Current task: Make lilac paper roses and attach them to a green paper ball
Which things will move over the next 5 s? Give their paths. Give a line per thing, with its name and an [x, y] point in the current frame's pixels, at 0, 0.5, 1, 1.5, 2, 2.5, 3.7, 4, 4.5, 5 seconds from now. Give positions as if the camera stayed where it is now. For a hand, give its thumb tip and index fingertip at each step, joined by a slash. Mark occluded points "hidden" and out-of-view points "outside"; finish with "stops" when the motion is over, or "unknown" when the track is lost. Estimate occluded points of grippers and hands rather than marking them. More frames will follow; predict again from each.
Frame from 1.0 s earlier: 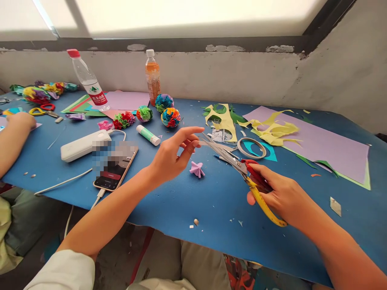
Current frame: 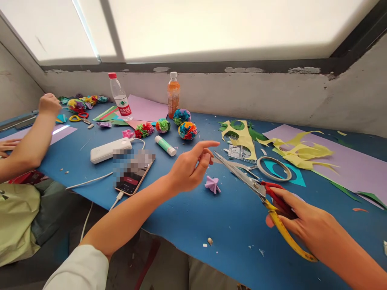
red and yellow handled scissors: [261, 191] [263, 189] [245, 202] [257, 191] [268, 179] [258, 177] [237, 179] stops
strip of white tape: [218, 160] [216, 163] [217, 154] [210, 134] [199, 127] [203, 129] hidden hidden hidden hidden
small snippet of white tape: hidden hidden hidden hidden [203, 149] [213, 154] [235, 173] [235, 174] [231, 178] [228, 182]
left hand: [208, 154]/[218, 144] [210, 155]/[215, 145] [220, 173]/[210, 142] [214, 155]/[205, 129] [204, 148]/[196, 127] [213, 161]/[208, 131] [217, 185]/[234, 165] [215, 184]/[232, 169] [221, 183]/[204, 179] [217, 177]/[212, 177]
right hand: [268, 203]/[262, 188] [264, 203]/[261, 192] [260, 215]/[251, 197] [264, 206]/[265, 188] [275, 195]/[284, 181] [264, 191]/[271, 178] [237, 168]/[237, 166] [233, 176]/[234, 172] [236, 175]/[239, 167] [230, 178]/[234, 170]

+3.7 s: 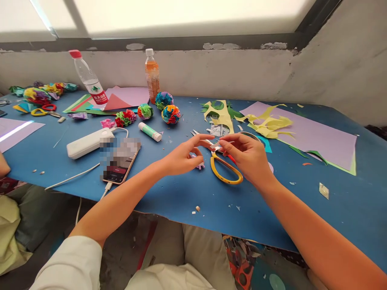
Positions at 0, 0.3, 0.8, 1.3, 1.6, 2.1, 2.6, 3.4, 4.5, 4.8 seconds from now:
lilac paper rose: [199, 164] [199, 164] [199, 164] [203, 158] [210, 151] [213, 146] [215, 146] [214, 149] [221, 149] [220, 148]
small snippet of white tape: [216, 147] [216, 148] [213, 152] [211, 156] [215, 154] [222, 149] hidden hidden hidden hidden
left hand: [201, 160]/[215, 140] [200, 159]/[214, 144] [206, 158]/[191, 158] [201, 154]/[197, 155] [206, 148]/[202, 146] [208, 148]/[206, 143] [209, 152]/[209, 146] [210, 153]/[211, 149] [212, 155]/[215, 148] [214, 154]/[211, 144]
right hand: [218, 142]/[218, 141] [214, 149]/[216, 147] [217, 148]/[220, 142] [212, 152]/[216, 145] [207, 167]/[213, 158] [217, 154]/[225, 151] [215, 151]/[222, 150] [213, 153]/[219, 151] [221, 152]/[224, 146] [222, 153]/[225, 149]

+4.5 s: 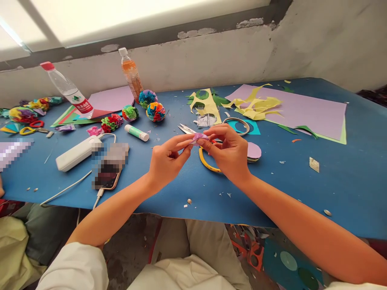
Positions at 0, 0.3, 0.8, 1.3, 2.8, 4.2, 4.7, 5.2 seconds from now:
red and yellow handled scissors: [207, 145] [207, 145] [207, 145] [207, 145] [215, 124] [228, 137] [237, 134] [238, 134]
lilac paper rose: [198, 139] [198, 137] [193, 142] [189, 148] [185, 137] [172, 132] [171, 127] [172, 124]
left hand: [192, 145]/[195, 138] [192, 144]/[190, 135] [193, 148]/[191, 133] [195, 149]/[194, 145] [185, 139]/[185, 139] [178, 132]/[179, 134] [176, 129]/[177, 126] [174, 126]/[176, 126]
right hand: [197, 141]/[202, 135] [199, 141]/[202, 138] [200, 142]/[200, 142] [198, 144]/[198, 144] [212, 154]/[216, 136] [230, 163]/[231, 133] [241, 148]/[248, 124] [249, 144]/[252, 128]

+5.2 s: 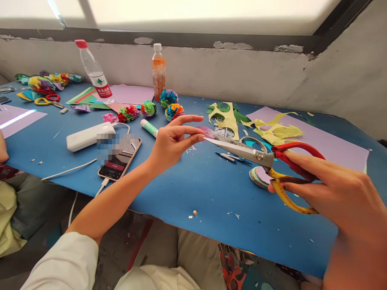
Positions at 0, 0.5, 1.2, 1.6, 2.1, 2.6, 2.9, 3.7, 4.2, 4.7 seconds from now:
red and yellow handled scissors: [268, 160] [268, 160] [268, 162] [267, 163] [268, 163] [265, 163] [264, 163] [268, 154] [264, 156] [248, 155]
lilac paper rose: [204, 133] [202, 133] [202, 133] [203, 133] [204, 134] [204, 133] [204, 134] [203, 146] [196, 182] [196, 182]
left hand: [206, 135]/[207, 136] [206, 136]/[206, 136] [207, 137]/[208, 135] [206, 137]/[206, 137] [208, 139]/[208, 139] [207, 139]/[208, 138] [207, 140]/[208, 139] [205, 144]/[207, 144] [207, 139]/[204, 131] [196, 130]/[196, 132]
right hand: [280, 172]/[284, 156] [284, 172]/[283, 158] [287, 173]/[283, 161] [284, 177]/[278, 159] [284, 173]/[281, 161] [278, 176]/[276, 159] [278, 175]/[277, 161] [271, 167]/[290, 152] [266, 167]/[284, 151] [256, 164]/[267, 149]

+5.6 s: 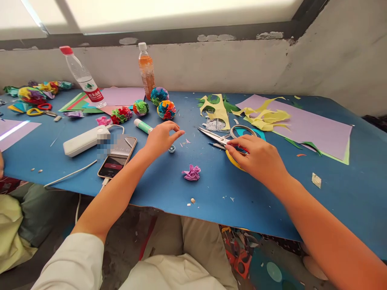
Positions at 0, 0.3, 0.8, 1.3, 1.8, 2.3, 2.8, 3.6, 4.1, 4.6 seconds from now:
lilac paper rose: [192, 172] [192, 172] [196, 158] [207, 155] [214, 157] [221, 158] [223, 146] [209, 162] stops
left hand: [184, 131]/[180, 136] [178, 137]/[181, 125] [196, 139]/[199, 128] [204, 154]/[203, 152] [207, 156]/[206, 155] [209, 160]/[206, 161] [212, 155]/[211, 147] [210, 157]/[216, 144] [209, 160]/[222, 144] [211, 156]/[218, 137]
right hand: [229, 145]/[227, 146] [210, 157]/[208, 152] [199, 159]/[194, 152] [208, 149]/[205, 148] [215, 152]/[211, 149] [218, 159]/[216, 153] [225, 139]/[222, 138] [208, 151]/[205, 150] [211, 153]/[210, 149] [214, 151]/[215, 148]

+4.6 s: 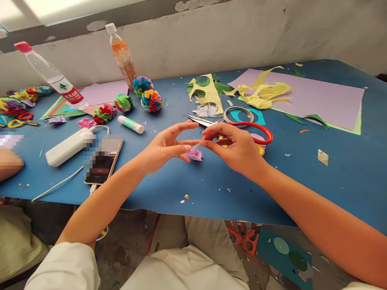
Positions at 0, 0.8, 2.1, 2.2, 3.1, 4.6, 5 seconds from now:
lilac paper rose: [195, 155] [195, 155] [194, 148] [191, 150] [197, 152] [198, 138] [196, 142]
strip of white tape: [195, 147] hidden [199, 137] [200, 138] hidden hidden hidden
left hand: [195, 148]/[203, 124] [195, 148]/[200, 147] [187, 145]/[194, 138] [189, 146]/[196, 139] [199, 148]/[195, 136] [196, 141]/[197, 132] [194, 146]/[201, 136]
right hand: [201, 141]/[202, 137] [196, 152]/[195, 140] [193, 156]/[204, 123] [196, 153]/[203, 123] [198, 148]/[206, 124] [200, 142]/[202, 139] [202, 147]/[200, 144]

